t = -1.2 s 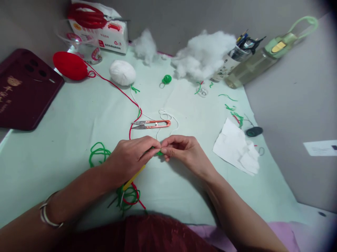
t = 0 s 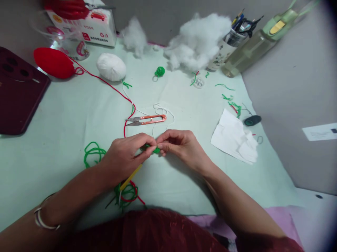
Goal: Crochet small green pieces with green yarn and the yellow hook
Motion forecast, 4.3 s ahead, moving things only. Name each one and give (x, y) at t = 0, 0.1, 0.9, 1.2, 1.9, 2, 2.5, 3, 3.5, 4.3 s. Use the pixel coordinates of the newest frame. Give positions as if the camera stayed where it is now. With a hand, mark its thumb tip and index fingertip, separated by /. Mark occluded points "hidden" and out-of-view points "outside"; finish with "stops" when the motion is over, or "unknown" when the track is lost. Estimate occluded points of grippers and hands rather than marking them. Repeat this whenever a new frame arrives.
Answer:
small green crochet piece: (156, 150) (156, 151) (155, 143) (155, 142) (156, 147) (156, 147) (156, 145) (156, 146) (153, 145) (149, 144)
yellow crochet hook: (131, 178) (131, 178) (132, 173) (132, 172) (132, 174) (133, 173) (132, 173) (130, 174) (127, 175) (122, 177)
loose green yarn: (122, 190) (122, 191) (123, 189) (123, 188) (124, 190) (124, 190) (123, 190) (123, 190) (120, 189) (114, 193)
left hand: (153, 147)/(154, 150) (153, 147)/(153, 150) (154, 140)/(154, 145) (155, 139)/(153, 145) (157, 145)/(154, 147) (157, 144)/(154, 146) (157, 142)/(154, 138) (157, 142)/(151, 138) (155, 141)/(150, 139) (153, 141)/(146, 139)
right hand: (154, 146)/(155, 147) (155, 146)/(156, 147) (160, 144)/(156, 146) (159, 144)/(157, 146) (160, 145)/(159, 149) (159, 145)/(159, 148) (159, 144)/(159, 148) (164, 143)/(164, 148) (155, 145)/(153, 144) (162, 129)/(154, 121)

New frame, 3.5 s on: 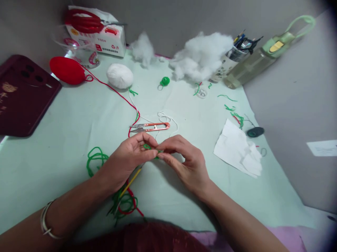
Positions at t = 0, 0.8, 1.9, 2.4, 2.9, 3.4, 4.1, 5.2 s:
small green crochet piece: (157, 153) (154, 153) (139, 150) (140, 154) (141, 152) (144, 161) hidden hidden
yellow crochet hook: (130, 183) (125, 186) (119, 189) (120, 192) (120, 193) (129, 199) (173, 235) (4, 178)
orange thread snips: (151, 127) (149, 128) (171, 139) (163, 145) (172, 129) (179, 132) stops
loose green yarn: (122, 199) (115, 205) (107, 222) (105, 226) (108, 223) (108, 220) outside (163, 190)
red yarn strand: (132, 196) (132, 196) (132, 196) (132, 196) (132, 196) (126, 193) (178, 220) (156, 144)
left hand: (160, 150)/(154, 147) (157, 150)/(151, 148) (144, 147)/(136, 142) (145, 152)/(137, 145) (148, 154)/(138, 144) (152, 161)/(142, 149) (136, 233)/(129, 229) unknown
right hand: (159, 153)/(158, 153) (166, 137)/(158, 129) (170, 146)/(164, 149) (164, 150)/(160, 152) (170, 144)/(165, 129) (136, 183)/(134, 180) outside/(155, 192) (211, 141)/(214, 113)

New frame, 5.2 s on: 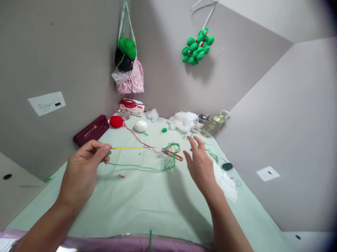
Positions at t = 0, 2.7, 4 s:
small green crochet piece: (108, 153) (180, 186) (170, 184)
yellow crochet hook: (129, 148) (198, 196) (185, 191)
loose green yarn: (168, 159) (122, 158) (122, 158)
left hand: (111, 145)/(107, 152) (161, 172)/(151, 196) (171, 183)/(171, 171)
right hand: (184, 149)/(185, 141) (183, 184)/(182, 180) (174, 184)/(171, 179)

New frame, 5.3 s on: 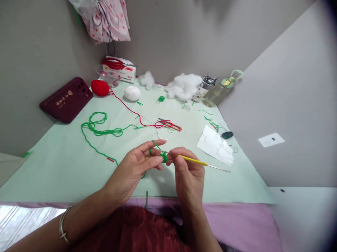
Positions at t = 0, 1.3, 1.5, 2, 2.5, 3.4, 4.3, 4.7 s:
small green crochet piece: (164, 157) (161, 160) (161, 157) (162, 161) (162, 161) (160, 163) (162, 161) (165, 163)
yellow crochet hook: (192, 160) (203, 185) (175, 208) (205, 172) (195, 182) (183, 187) (196, 160) (193, 161)
left hand: (165, 155)/(166, 141) (162, 158)/(160, 138) (163, 156)/(159, 137) (162, 156)/(161, 139) (163, 160)/(162, 143) (165, 155)/(167, 144) (166, 159)/(168, 143) (169, 163)/(168, 144)
right hand: (176, 156)/(172, 153) (176, 171)/(166, 169) (163, 174)/(157, 168) (184, 164)/(175, 165) (174, 169)/(165, 167) (169, 165)/(163, 159) (182, 156)/(176, 156) (178, 157)/(171, 159)

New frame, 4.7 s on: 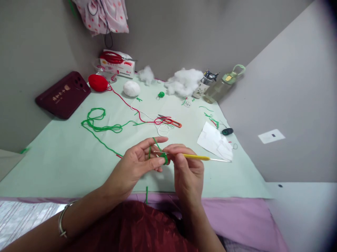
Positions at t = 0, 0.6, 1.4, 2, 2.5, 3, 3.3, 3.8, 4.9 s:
small green crochet piece: (165, 159) (162, 158) (164, 157) (165, 157) (162, 156) (162, 152) (161, 154) (162, 158) (162, 158)
yellow crochet hook: (194, 157) (199, 153) (196, 161) (194, 159) (205, 168) (206, 164) (203, 161) (185, 179) (205, 168)
left hand: (170, 159)/(169, 139) (164, 154)/(166, 140) (166, 152)/(166, 137) (168, 155)/(167, 140) (163, 153)/(165, 137) (164, 149)/(166, 138) (163, 149)/(163, 134) (167, 153)/(166, 136) (163, 154)/(164, 139)
right hand: (178, 153)/(171, 154) (187, 150)/(178, 154) (178, 154)/(172, 153) (177, 152)/(170, 151) (184, 160)/(174, 157) (184, 156)/(176, 154) (185, 154)/(178, 153) (170, 160)/(163, 154) (183, 161)/(174, 157)

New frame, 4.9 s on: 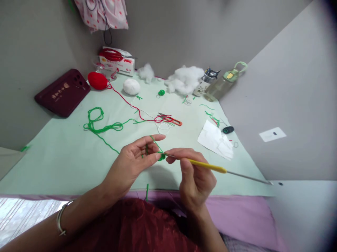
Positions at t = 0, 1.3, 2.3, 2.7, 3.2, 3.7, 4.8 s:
yellow crochet hook: (205, 165) (197, 158) (199, 159) (207, 165) (200, 156) (197, 157) (198, 163)
left hand: (163, 152)/(164, 137) (169, 155)/(167, 137) (167, 153)/(167, 136) (164, 146)/(168, 137) (167, 154)/(168, 136) (167, 157)/(166, 136) (168, 154)/(168, 137)
right hand: (183, 159)/(174, 155) (178, 151)/(171, 151) (182, 153)/(173, 152) (184, 155)/(177, 152) (184, 151)/(177, 151) (179, 153)/(173, 152) (180, 156)/(171, 155)

